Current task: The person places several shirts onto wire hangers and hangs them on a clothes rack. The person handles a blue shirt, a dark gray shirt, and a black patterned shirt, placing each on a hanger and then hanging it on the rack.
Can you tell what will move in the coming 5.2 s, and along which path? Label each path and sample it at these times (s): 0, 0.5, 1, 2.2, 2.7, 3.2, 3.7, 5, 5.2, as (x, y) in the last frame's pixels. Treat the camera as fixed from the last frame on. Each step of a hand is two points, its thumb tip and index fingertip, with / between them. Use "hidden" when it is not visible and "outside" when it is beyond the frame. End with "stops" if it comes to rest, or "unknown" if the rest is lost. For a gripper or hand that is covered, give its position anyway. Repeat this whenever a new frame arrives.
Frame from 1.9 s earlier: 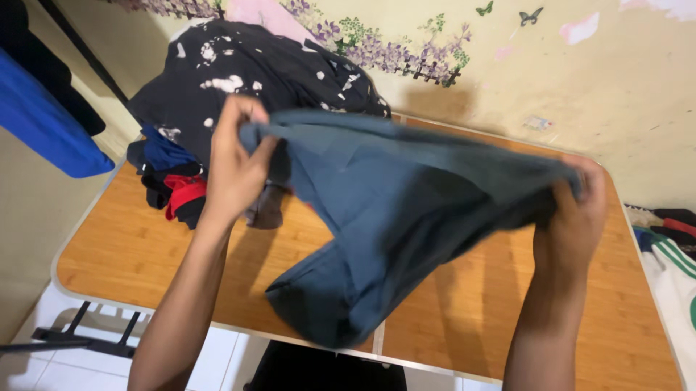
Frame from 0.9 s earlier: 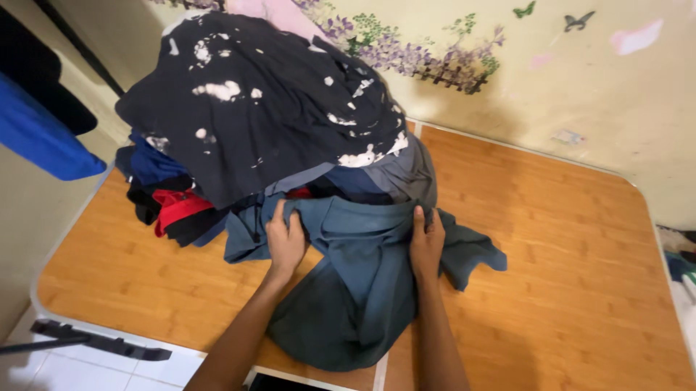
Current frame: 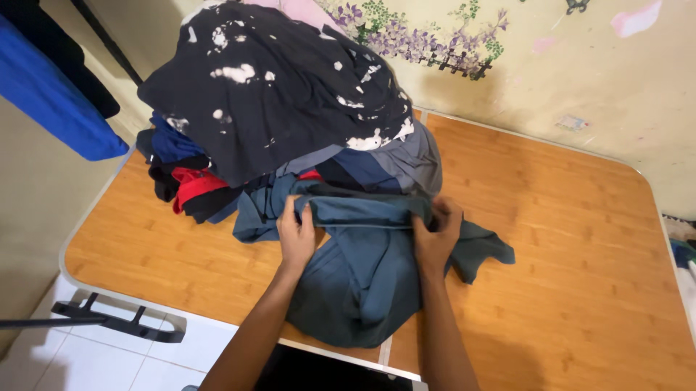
dark gray-teal shirt: (364, 261) (355, 263) (348, 260) (342, 268) (346, 262) (338, 274) (344, 284) (309, 314) (317, 315)
left hand: (311, 204)/(307, 199) (308, 204)/(308, 201) (321, 202)/(315, 195) (344, 225)/(332, 217) (326, 232)/(327, 220) (323, 224)/(316, 235) (312, 223)/(316, 225) (303, 227)/(313, 223) (306, 218)/(309, 229)
right hand: (418, 213)/(436, 200) (424, 207)/(426, 210) (425, 205)/(426, 209) (388, 227)/(401, 230) (394, 244)/(398, 245) (393, 235)/(392, 229) (412, 232)/(414, 227) (408, 231)/(399, 225) (396, 234)/(398, 220)

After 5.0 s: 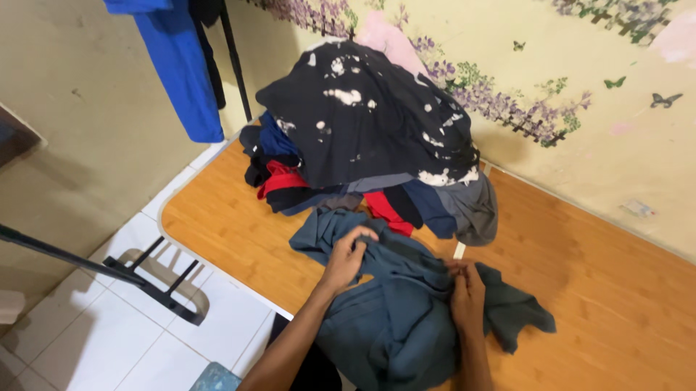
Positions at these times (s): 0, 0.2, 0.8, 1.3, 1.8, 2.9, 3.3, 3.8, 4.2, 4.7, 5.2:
dark gray-teal shirt: (397, 299) (400, 304) (407, 294) (428, 208) outside stops
left hand: (365, 239)/(374, 238) (369, 232)/(367, 243) (371, 241)/(369, 247) (372, 242)/(367, 239) (374, 204)/(370, 205) outside outside outside outside outside outside
right hand: (457, 273)/(450, 264) (446, 272)/(451, 259) (458, 272)/(459, 259) (450, 271)/(452, 259) (449, 246)/(455, 233) outside outside outside unknown

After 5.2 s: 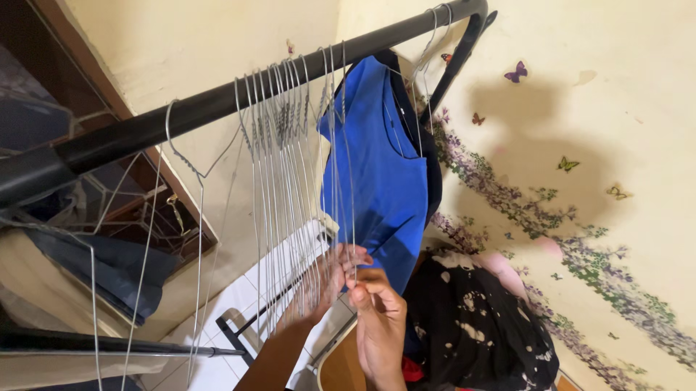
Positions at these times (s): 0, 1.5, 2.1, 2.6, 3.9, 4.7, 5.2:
wire hanger: (346, 174) (365, 163) (378, 163) (387, 243) outside outside outside
left hand: (329, 250)/(355, 248) (357, 227)/(386, 226) (367, 232)/(390, 228) (369, 243)/(389, 235) outside outside outside
right hand: (358, 292)/(352, 292) (379, 277)/(371, 277) (380, 273)/(373, 272) (432, 383)/(428, 380) outside outside outside

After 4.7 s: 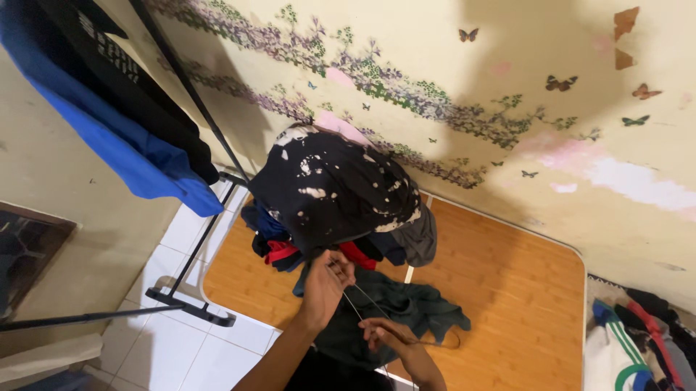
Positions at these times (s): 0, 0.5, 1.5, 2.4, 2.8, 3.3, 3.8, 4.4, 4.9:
dark gray-teal shirt: (381, 313) (367, 309) (365, 323) (371, 330) (370, 328) (371, 348) stops
wire hanger: (381, 326) (424, 301) (399, 327) (402, 316) (423, 291) (387, 288) (412, 310) stops
left hand: (325, 252)/(340, 262) (357, 297)/(345, 293) (351, 305)/(344, 297) (356, 305)/(351, 295) (350, 297)/(346, 292) (346, 301)/(345, 297) (349, 301)/(347, 296) (344, 297)/(342, 293) (347, 308)/(345, 304)
right hand: (377, 328)/(362, 327) (424, 300)/(406, 290) (407, 330)/(407, 308) (428, 323)/(416, 315) (445, 315)/(430, 315) (425, 305)/(414, 301) (436, 321)/(430, 320) (439, 323)/(436, 326) (439, 322)/(435, 324)

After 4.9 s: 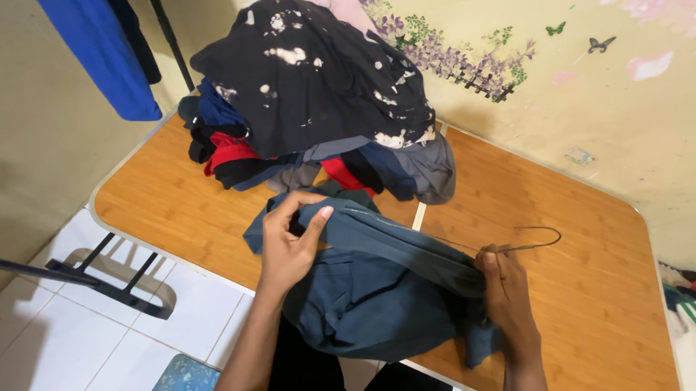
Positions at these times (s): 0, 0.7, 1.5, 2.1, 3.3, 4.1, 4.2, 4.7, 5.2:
dark gray-teal shirt: (375, 282) (376, 289) (377, 282) (386, 287) (383, 285) (387, 288) (387, 287) (392, 288) (396, 288)
wire hanger: (435, 241) (419, 259) (401, 246) (404, 253) (398, 255) (403, 275) (395, 259) (403, 263) (450, 249)
left hand: (328, 211)/(324, 206) (338, 225)/(334, 221) (348, 238)/(341, 233) (359, 251)/(350, 243) (376, 252)/(367, 250) (400, 266)/(377, 275) (381, 251)/(362, 262) (385, 258)/(368, 262) (353, 238)/(344, 227)
right hand: (489, 252)/(479, 265) (460, 262)/(456, 273) (470, 267)/(481, 247) (491, 294)/(494, 286) (484, 289)/(494, 286) (459, 306)/(468, 307) (466, 312)/(473, 314) (493, 318)/(522, 300) (504, 280)/(505, 271)

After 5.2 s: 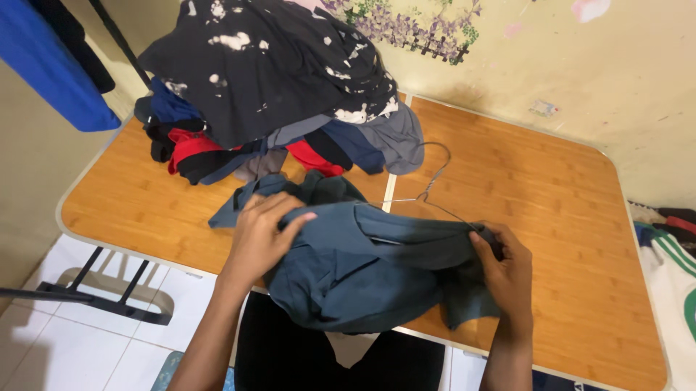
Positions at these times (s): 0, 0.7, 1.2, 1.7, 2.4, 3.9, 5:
dark gray-teal shirt: (364, 258) (364, 258) (357, 257) (353, 257) (348, 263) (347, 263) (344, 256)
wire hanger: (413, 212) (434, 217) (405, 233) (382, 246) (361, 232) stops
left hand: (312, 216)/(301, 206) (263, 216)/(252, 216) (316, 231)/(321, 215) (327, 245)/(320, 235) (316, 235)/(313, 225) (316, 236)/(315, 229) (320, 234)/(316, 221)
right hand: (473, 234)/(473, 225) (479, 247)/(483, 237) (466, 256)/(470, 244) (434, 266)/(441, 252) (425, 261)/(432, 248) (423, 262)/(429, 251) (437, 263)/(438, 255)

